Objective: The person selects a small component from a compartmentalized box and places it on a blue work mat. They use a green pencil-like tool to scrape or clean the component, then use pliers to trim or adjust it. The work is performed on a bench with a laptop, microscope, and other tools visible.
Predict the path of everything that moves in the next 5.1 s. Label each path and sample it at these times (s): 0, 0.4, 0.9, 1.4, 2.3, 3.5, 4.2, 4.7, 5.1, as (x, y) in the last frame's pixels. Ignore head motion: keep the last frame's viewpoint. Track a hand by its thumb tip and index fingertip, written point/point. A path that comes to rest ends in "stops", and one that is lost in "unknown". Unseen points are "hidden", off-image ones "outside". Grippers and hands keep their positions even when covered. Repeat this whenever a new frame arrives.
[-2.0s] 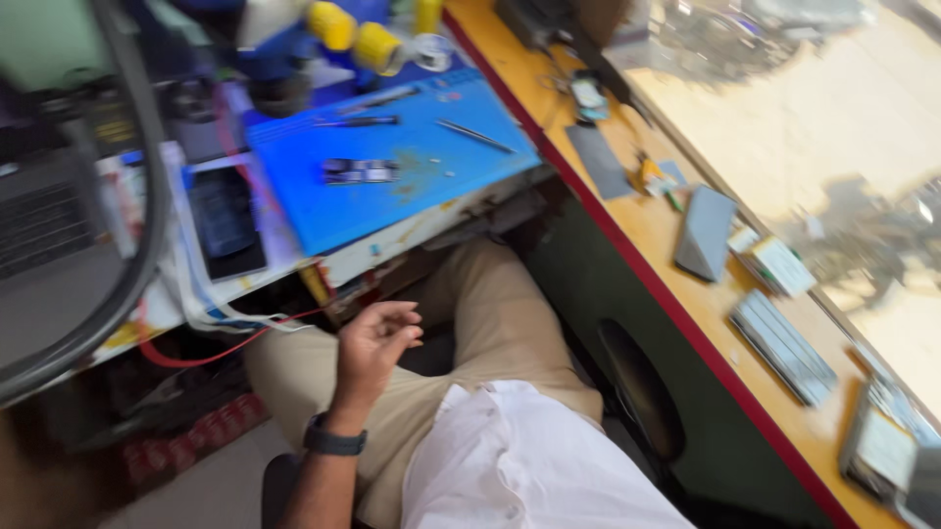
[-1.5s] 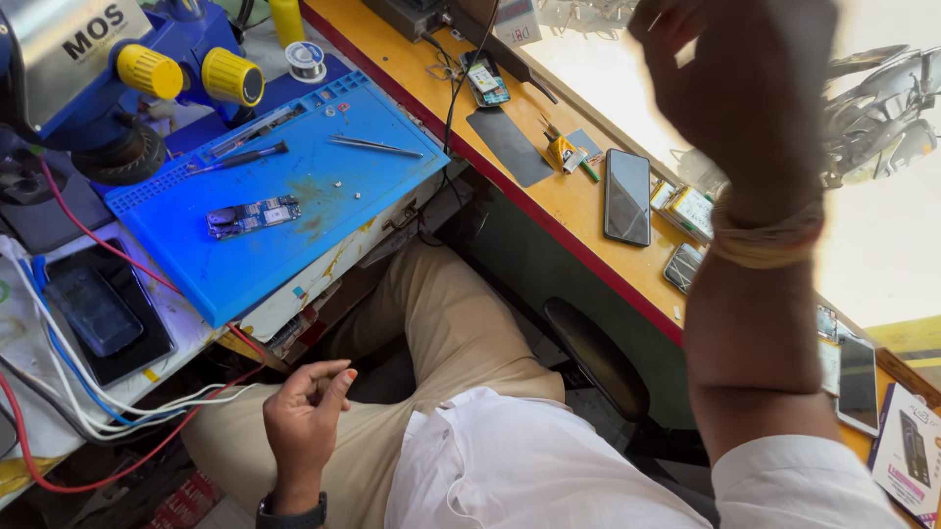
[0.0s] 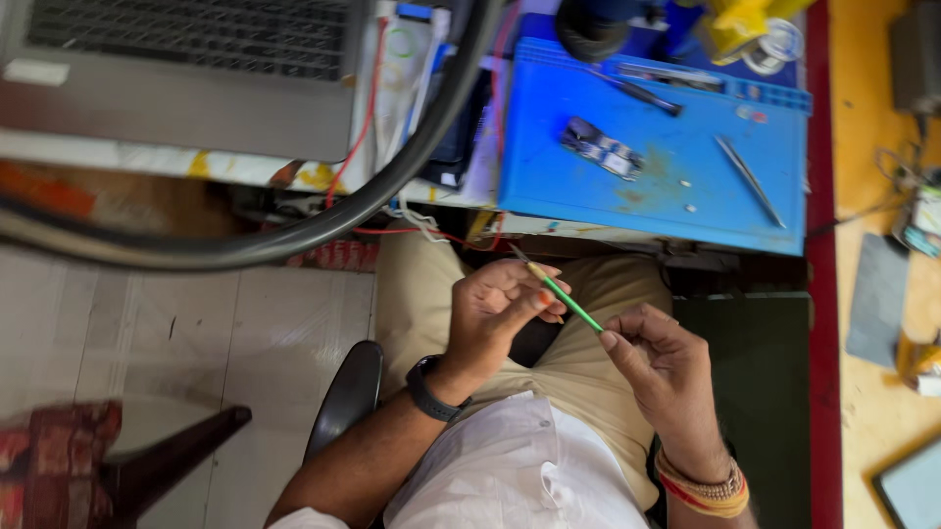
green-handled scalpel: (563, 297) (585, 308) (640, 299) (633, 303) (714, 310) (756, 192) (709, 196) (721, 196) (710, 199)
phone circuit board: (601, 148) (601, 148) (601, 148) (601, 148) (601, 148) (625, 132) (608, 121) stops
tiny silver component: (690, 207) (690, 207) (690, 207) (690, 207) (690, 207) (690, 207) (690, 207) (690, 207) (631, 187)
left hand: (542, 293)/(549, 276) (563, 287)/(564, 286) (592, 299)/(592, 285) (571, 294)/(572, 286) (539, 279)/(537, 285) (612, 126)/(647, 89) (634, 196)/(635, 179) (630, 202)/(633, 184) (632, 197)/(641, 178)
right hand: (606, 339)/(608, 336) (595, 356)/(599, 297) (647, 301)/(643, 304) (643, 298)/(640, 310) (715, 307)/(719, 305) (706, 194)/(724, 196) (670, 193)/(684, 198) (683, 194)/(692, 197) (681, 198)/(687, 198)

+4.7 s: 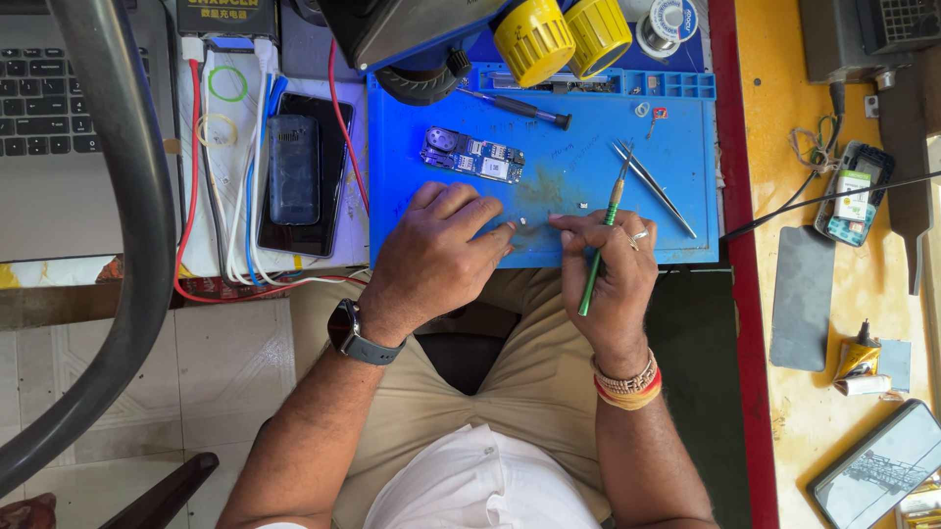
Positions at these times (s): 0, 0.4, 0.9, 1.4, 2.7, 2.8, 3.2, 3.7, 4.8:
green-handled scalpel: (606, 235) (593, 242) (599, 287) (593, 283) (580, 280) (581, 280) (578, 283) stops
right hand: (568, 233)/(573, 242) (564, 241)/(565, 247) (583, 270)/(588, 262) (585, 268)/(590, 268) (561, 265)/(574, 266) (562, 266)/(576, 266) (560, 268)/(573, 271) stops

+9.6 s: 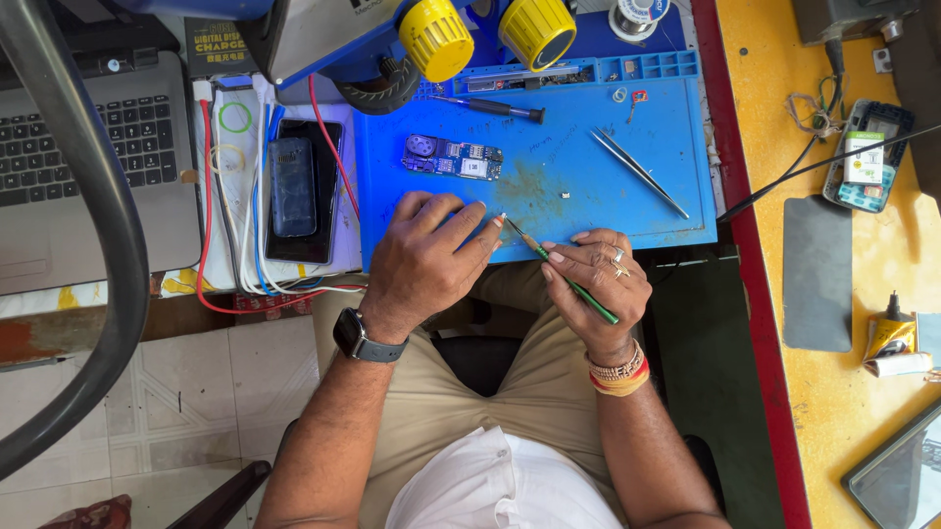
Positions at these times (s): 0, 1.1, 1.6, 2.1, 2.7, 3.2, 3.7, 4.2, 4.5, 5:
green-handled scalpel: (562, 270) (533, 278) (536, 280) (540, 282) (554, 277) stops
tiny silver component: (503, 216) (470, 227) (473, 228) (477, 228) (493, 220) (497, 214) stops
left hand: (494, 240)/(496, 224) (485, 242)/(482, 228) (487, 242)/(481, 230) (487, 244)/(486, 228) (490, 249)/(497, 229) (492, 256)/(494, 242) (496, 266)/(496, 243) stops

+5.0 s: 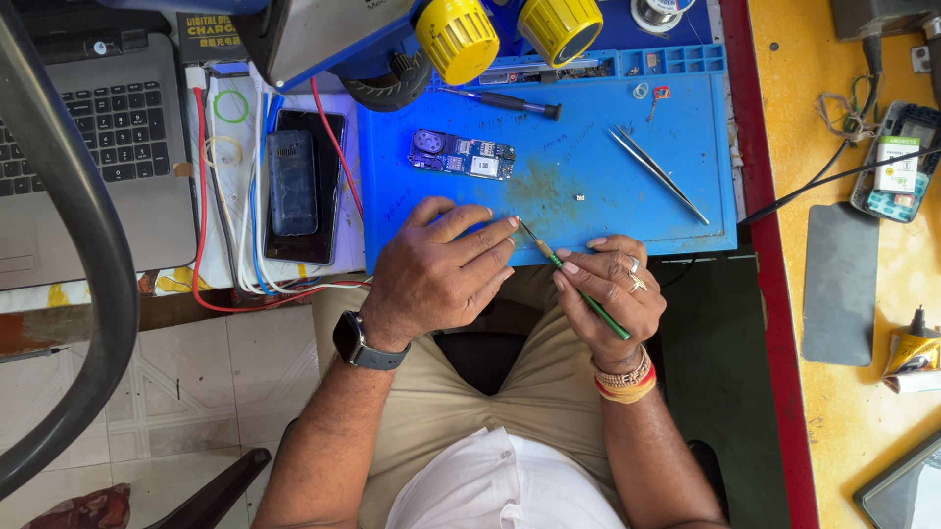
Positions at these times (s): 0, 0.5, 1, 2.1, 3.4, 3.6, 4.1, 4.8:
green-handled scalpel: (573, 279) (631, 267) (635, 197) (598, 174) stops
metal tweezers: (660, 176) (660, 176) (660, 176) (660, 176) (660, 176) (641, 164) (671, 136) (637, 206)
phone circuit board: (462, 154) (462, 154) (462, 154) (462, 154) (460, 160) (473, 178) stops
left hand: (509, 272)/(508, 247) (505, 269)/(502, 241) (487, 244)/(486, 233) (485, 240)/(479, 235) (461, 183)/(445, 102) (469, 195)/(455, 113) (470, 191)/(450, 115) (479, 191)/(455, 120)
right hand: (557, 266)/(570, 269) (612, 245)/(625, 245) (631, 196)/(643, 191) (522, 230)/(525, 222) (584, 215)/(586, 212) (647, 201)/(648, 195) (685, 164)/(693, 163) (602, 211)/(610, 210)

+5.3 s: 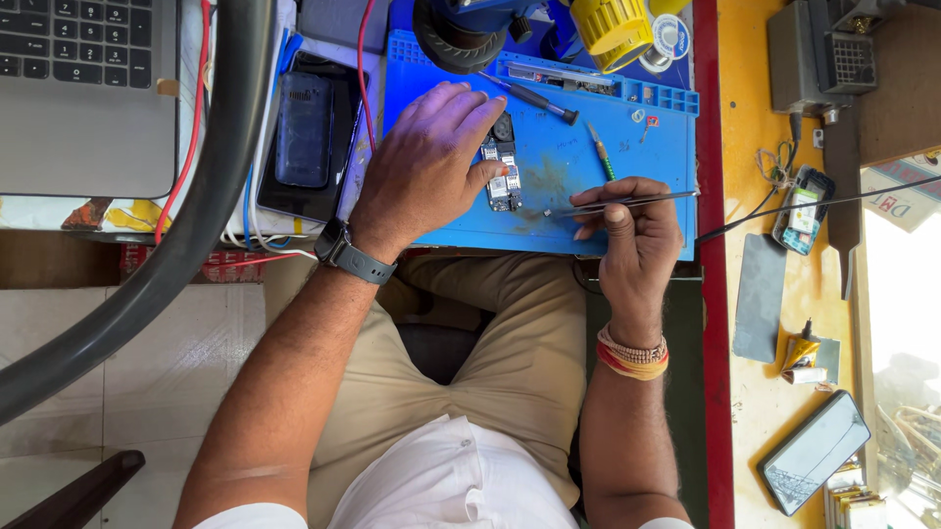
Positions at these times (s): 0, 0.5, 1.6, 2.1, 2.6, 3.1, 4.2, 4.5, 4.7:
metal tweezers: (623, 203) (743, 244) (561, 217) (565, 249) (461, 392) (439, 378) (445, 356) (444, 351) (453, 353)
left hand: (507, 172)/(498, 99) (486, 144)/(478, 134) (490, 139)/(467, 130) (501, 218)/(482, 213) (429, 378)/(441, 370) (411, 362)/(416, 354) stops
right hand: (612, 197)/(612, 186) (739, 243)/(713, 235) (553, 219)/(549, 201) (565, 253)/(561, 241) (464, 379)/(447, 380) (433, 373)/(438, 363) (422, 366)/(427, 361) (427, 363)/(429, 361) (430, 366)/(426, 363)

